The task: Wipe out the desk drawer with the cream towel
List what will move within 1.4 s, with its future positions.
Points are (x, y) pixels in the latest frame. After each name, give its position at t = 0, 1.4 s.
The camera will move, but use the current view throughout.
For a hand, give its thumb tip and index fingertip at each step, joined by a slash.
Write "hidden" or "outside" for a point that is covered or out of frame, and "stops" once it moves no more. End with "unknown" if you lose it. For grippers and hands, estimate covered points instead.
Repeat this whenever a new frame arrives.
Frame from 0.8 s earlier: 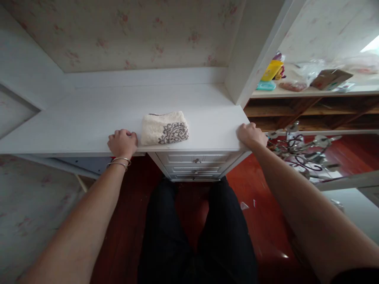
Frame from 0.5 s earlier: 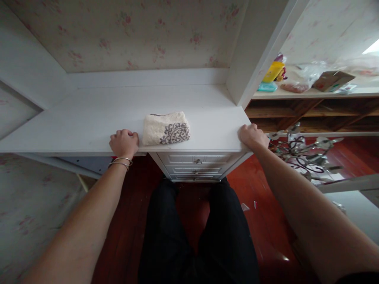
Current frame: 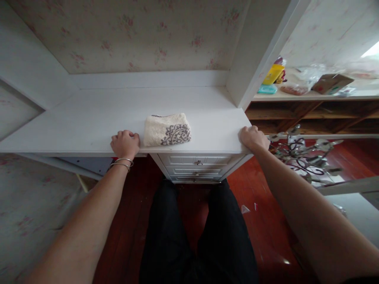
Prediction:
white-fronted wooden desk drawer: (198, 161) (203, 182)
right hand: (246, 128)/(250, 131) (202, 208)/(198, 207)

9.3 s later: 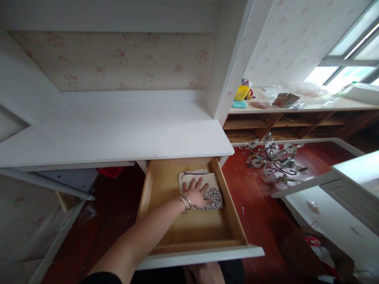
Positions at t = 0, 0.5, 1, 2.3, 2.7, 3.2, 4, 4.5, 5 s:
cream towel with dark pattern: (200, 190) (204, 213) (203, 214) (170, 184) (172, 182) (200, 179) (205, 215) (190, 215) (170, 216)
left hand: (213, 201)/(208, 184) (213, 236)/(214, 208) (211, 232)/(213, 206) (171, 196)/(177, 178) (174, 193)/(179, 175) (208, 191)/(209, 174) (212, 237)/(216, 212) (195, 236)/(200, 208) (169, 239)/(180, 210)
right hand: (190, 270)/(185, 274) (191, 270)/(183, 266) (191, 270)/(184, 270) (191, 268)/(185, 271) (192, 271)/(185, 269) (190, 271)/(185, 270) (189, 271)/(182, 265) (190, 269)/(184, 270) (190, 270)/(184, 269)

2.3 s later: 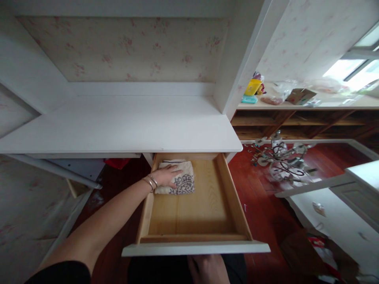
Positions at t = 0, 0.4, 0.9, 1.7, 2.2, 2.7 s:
cream towel with dark pattern: (175, 177) (177, 175) (206, 175) (209, 210) (194, 208) (175, 209)
left hand: (176, 189)/(182, 172) (179, 187)/(184, 169) (213, 187)/(214, 169) (216, 231)/(220, 208) (199, 229)/(205, 203) (173, 230)/(185, 203)

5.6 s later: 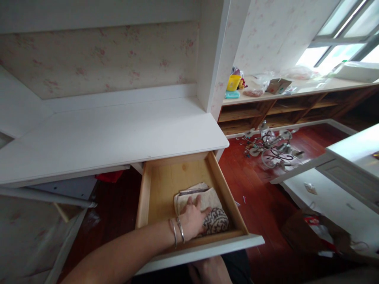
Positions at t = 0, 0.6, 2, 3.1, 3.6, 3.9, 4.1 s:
cream towel with dark pattern: (200, 210) (169, 216) (197, 175) (204, 209) (170, 215) (170, 202) (169, 185)
left hand: (208, 234)/(212, 209) (164, 240)/(179, 211) (198, 188)/(204, 171) (206, 233)/(212, 206) (163, 240)/(176, 212) (166, 220)/(177, 199) (166, 199)/(175, 182)

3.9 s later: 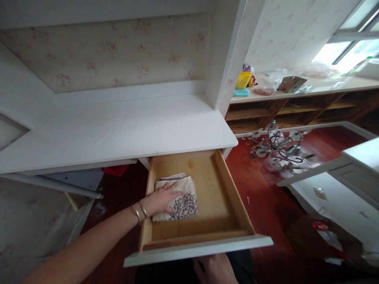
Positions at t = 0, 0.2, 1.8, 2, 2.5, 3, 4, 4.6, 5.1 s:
cream towel with dark pattern: (175, 197) (174, 181) (212, 207) (212, 206) (178, 211) (173, 185) (202, 173) (207, 189) (211, 208)
left hand: (172, 215)/(182, 195) (172, 194)/(181, 178) (213, 234)/(223, 208) (212, 231)/(222, 206) (166, 237)/(185, 210) (165, 201)/(179, 182) (200, 189)/(208, 171) (208, 209)/(215, 188) (210, 230)/(219, 206)

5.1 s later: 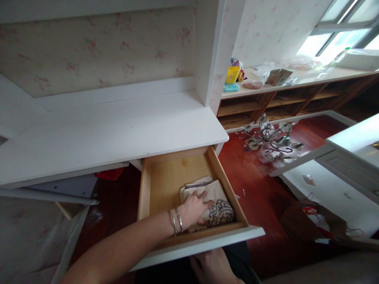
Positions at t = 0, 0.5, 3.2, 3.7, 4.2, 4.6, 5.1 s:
cream towel with dark pattern: (205, 204) (172, 210) (179, 210) (165, 215) (168, 202) (170, 195) (170, 192)
white-fronted wooden desk drawer: (189, 208) (187, 209) (188, 209) (185, 210) (179, 212) stops
left hand: (205, 226)/(214, 201) (166, 233)/(179, 208) (175, 231)/(188, 209) (162, 227)/(169, 213) (147, 239)/(155, 236) stops

